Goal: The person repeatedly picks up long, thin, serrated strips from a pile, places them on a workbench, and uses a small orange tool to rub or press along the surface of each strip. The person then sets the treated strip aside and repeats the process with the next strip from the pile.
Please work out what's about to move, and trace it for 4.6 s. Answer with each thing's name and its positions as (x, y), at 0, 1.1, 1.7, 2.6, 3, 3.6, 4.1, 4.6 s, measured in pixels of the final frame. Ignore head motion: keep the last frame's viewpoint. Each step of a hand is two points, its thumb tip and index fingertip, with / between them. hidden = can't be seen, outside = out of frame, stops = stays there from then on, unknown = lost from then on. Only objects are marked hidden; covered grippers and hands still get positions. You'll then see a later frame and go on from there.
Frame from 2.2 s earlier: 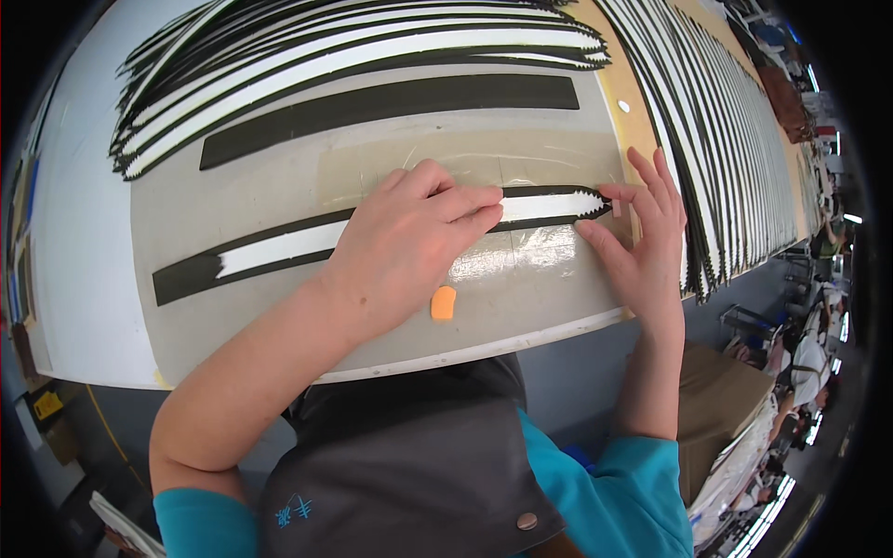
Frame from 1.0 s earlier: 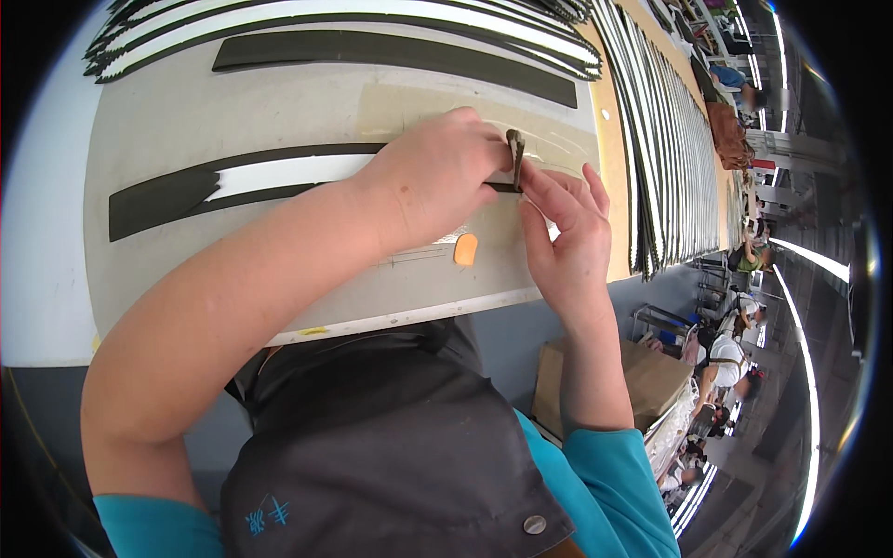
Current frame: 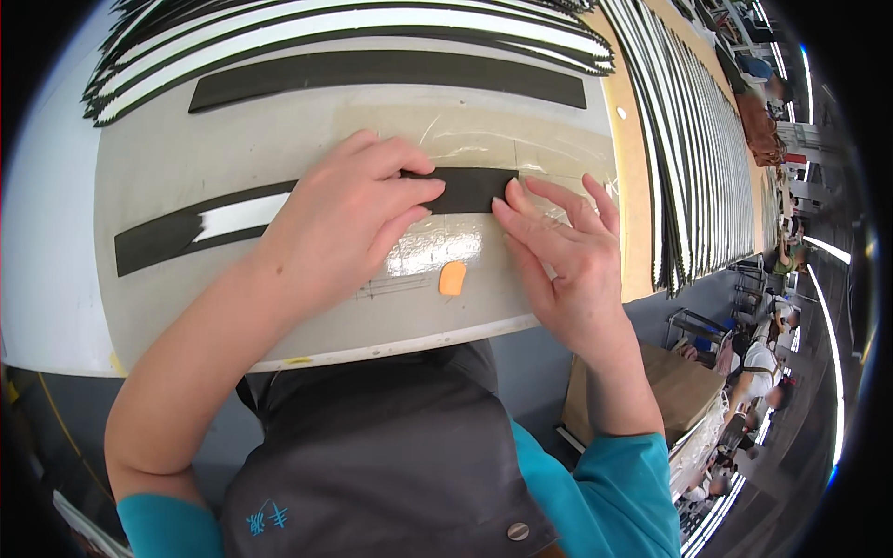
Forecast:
dark strip with white backing and folded ends: (318, 202) (316, 203) (344, 197) (327, 202) (325, 203) (312, 178) (331, 202) (337, 201)
left hand: (408, 213)/(431, 190) (398, 216)/(428, 188) (384, 221)/(419, 193) (368, 220)/(400, 193) (339, 242)/(371, 204) (411, 195)/(414, 171) (386, 225)/(413, 197) (383, 230)/(414, 197)
right hand: (528, 239)/(503, 204) (479, 252)/(475, 188) (482, 248)/(489, 188) (464, 255)/(452, 194) (504, 247)/(492, 189) (520, 198)/(522, 178) (495, 251)/(492, 211) (494, 259)/(493, 210)

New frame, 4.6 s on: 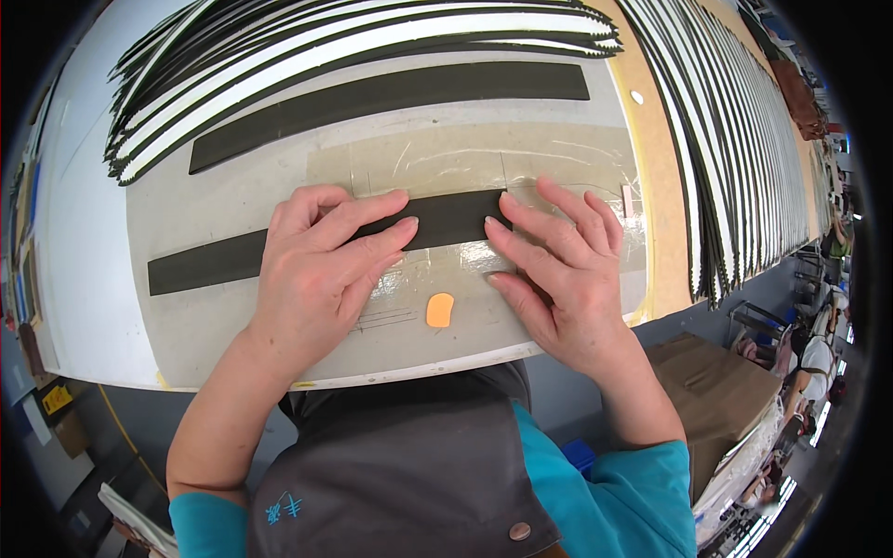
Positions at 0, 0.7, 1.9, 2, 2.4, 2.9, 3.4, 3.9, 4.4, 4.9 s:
dark strip with white backing and folded ends: (332, 237) (326, 234) (318, 226) (318, 225) (311, 230) (310, 232) (305, 233) (308, 231) (341, 233) (388, 107)
small orange tool: (440, 310) (440, 310) (402, 201) (395, 196) (392, 203) (393, 227) (387, 250) (437, 311) stops
left hand: (383, 259)/(406, 226) (352, 265)/(371, 237) (362, 275)/(389, 232) (362, 276)/(392, 234) (360, 280)/(389, 241) (363, 273)/(386, 237) (369, 271)/(382, 236) (370, 275)/(383, 239) (216, 280)/(195, 266) (268, 100)/(258, 83)
right hand: (502, 280)/(492, 230) (514, 270)/(499, 230) (418, 188)/(435, 172) (411, 185)/(423, 172) (411, 179)/(421, 174) (422, 204)/(430, 197) (416, 230)/(423, 229) (467, 302)/(467, 294) (500, 208)/(508, 176) (588, 71)/(596, 47)

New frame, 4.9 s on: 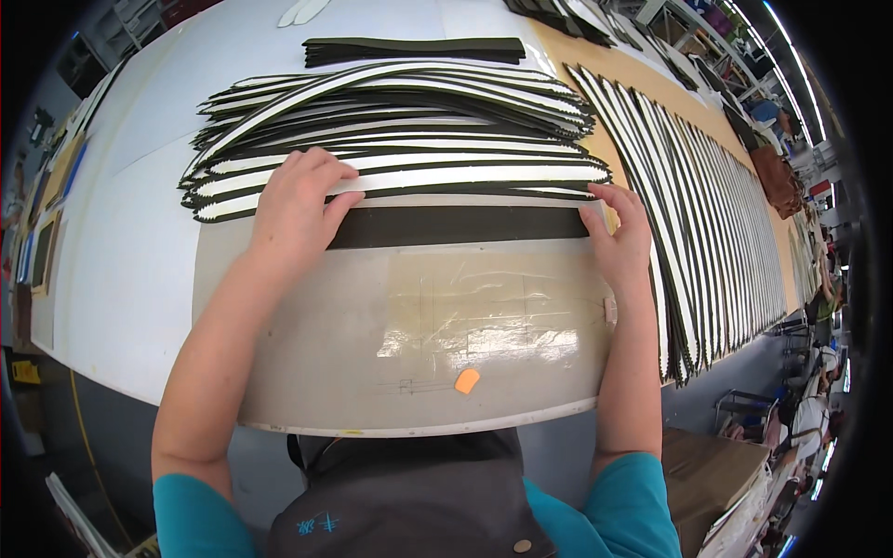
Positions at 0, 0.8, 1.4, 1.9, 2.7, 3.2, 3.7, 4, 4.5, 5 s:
dark serrated strip with white backing: (407, 179) (395, 175) (392, 181) (353, 205) (374, 294) (411, 314) (421, 316) (427, 315) (416, 316) (419, 315)
left hand: (351, 199)/(345, 181) (370, 181)/(374, 179) (369, 183)/(367, 183) (336, 208)/(333, 204) (259, 296)/(267, 286) (293, 303)/(293, 295) (294, 304)/(298, 298) (295, 302)/(299, 296) (302, 302)/(304, 295) (303, 306)/(306, 297)
right hand: (586, 209)/(593, 188) (566, 209)/(583, 166) (472, 207)/(474, 168) (490, 205)/(498, 179) (582, 298)/(592, 272) (561, 361)/(574, 329) (564, 356)/(586, 318) (559, 357)/(593, 313) stops

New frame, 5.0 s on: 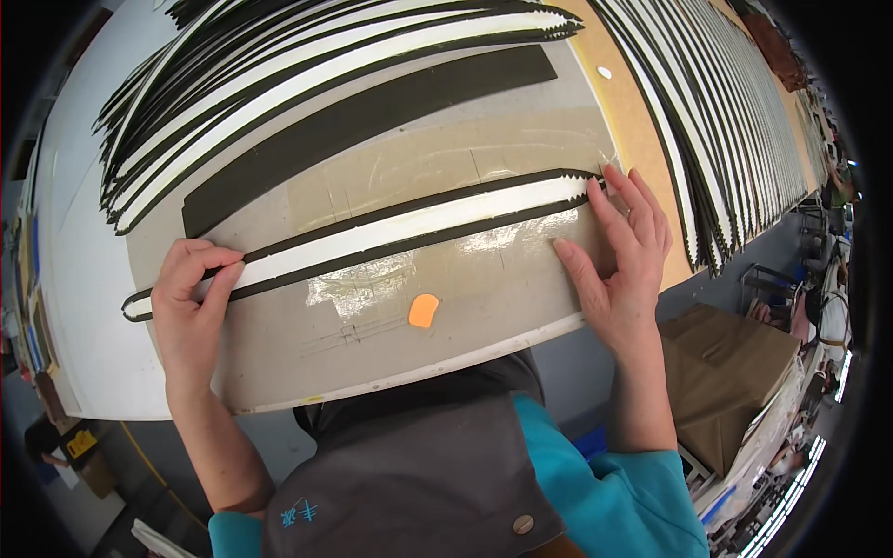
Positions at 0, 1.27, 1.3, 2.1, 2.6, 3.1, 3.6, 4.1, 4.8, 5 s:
dark serrated strip with white backing: (359, 237) (352, 233) (353, 231) (326, 236) (335, 237) (349, 242) (376, 235) (374, 237) (353, 242) (354, 239)
left hand: (233, 272)/(232, 261) (442, 241)/(481, 207) (443, 240)/(483, 207) (481, 212)/(456, 161) (463, 220)/(460, 186) (454, 242)/(469, 220) (444, 243)/(466, 210) (433, 244)/(473, 212) (441, 253)/(478, 210) (444, 247)/(477, 209)
right hand: (559, 243)/(592, 185) (545, 208)/(563, 157) (531, 206)/(551, 156) (508, 198)/(507, 188) (506, 203)/(515, 179) (579, 225)/(589, 188) (572, 237)/(588, 190) (581, 229)/(587, 193) (589, 199)/(611, 165) (567, 210)/(581, 162)

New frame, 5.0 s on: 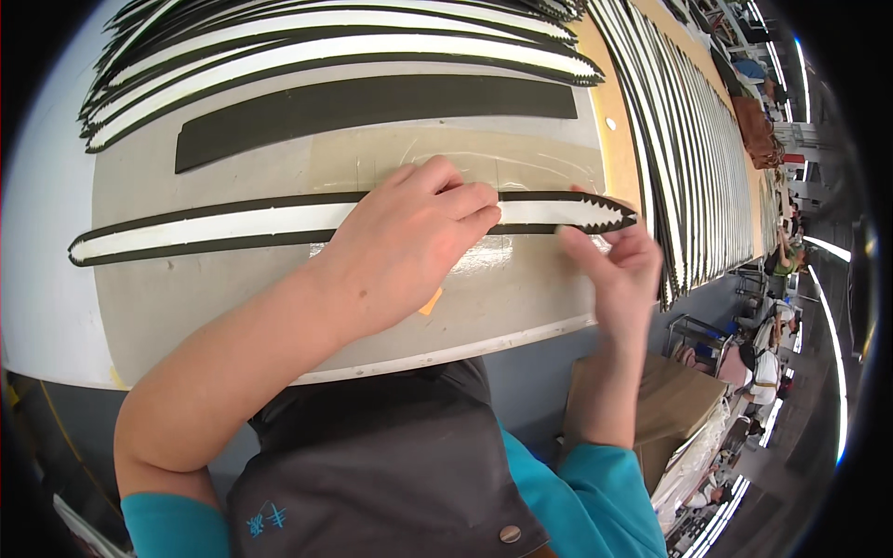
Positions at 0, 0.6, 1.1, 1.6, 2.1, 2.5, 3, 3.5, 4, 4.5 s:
dark serrated strip with white backing: (352, 216) (327, 208) (314, 213) (319, 217) (333, 217) (338, 215) (350, 217) (347, 216) (339, 220) (330, 221)
left hand: (445, 241)/(485, 212) (471, 227)/(489, 219) (465, 237)/(469, 202) (439, 234)/(452, 206) (437, 238)/(450, 210) (435, 237)/(449, 206) (432, 240)/(451, 202) (427, 238)/(446, 202) (424, 236)/(446, 201) (436, 236)/(460, 204)
right hand: (558, 231)/(579, 192) (509, 219)/(512, 205) (505, 250)/(495, 215) (488, 278)/(498, 217) (482, 286)/(495, 224) (481, 279)/(497, 226) (480, 278)/(498, 224) (475, 276)/(493, 223) (475, 268)/(485, 235) (479, 276)/(487, 215)

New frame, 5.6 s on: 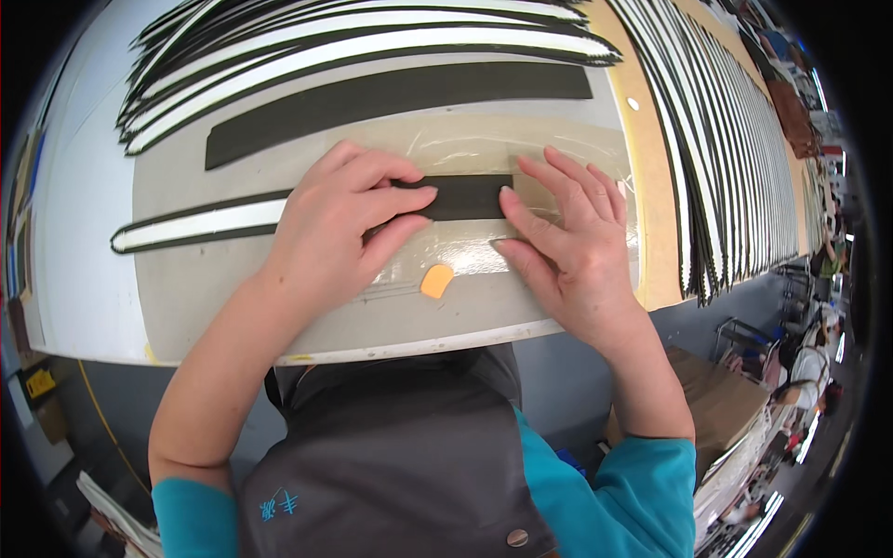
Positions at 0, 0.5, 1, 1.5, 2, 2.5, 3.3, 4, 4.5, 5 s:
dark serrated strip with white backing: (318, 209) (342, 204) (338, 206) (310, 209) (297, 206) (297, 208) (282, 206) (320, 215) (316, 217) (282, 218)
left hand: (406, 224)/(423, 197) (387, 229)/(408, 201) (392, 228)/(414, 200) (405, 224)/(425, 196) (392, 216)/(406, 188) (400, 221)/(408, 188) (374, 216)/(382, 198) (364, 235)/(388, 210) (356, 240)/(384, 211) (365, 251)/(383, 214)
right hand: (510, 247)/(508, 202) (498, 255)/(500, 206) (509, 249)/(507, 198) (498, 262)/(496, 201) (510, 260)/(504, 206) (512, 226)/(511, 195) (508, 205)/(510, 189) (504, 255)/(502, 204) (506, 244)/(504, 206) (489, 290)/(490, 239)

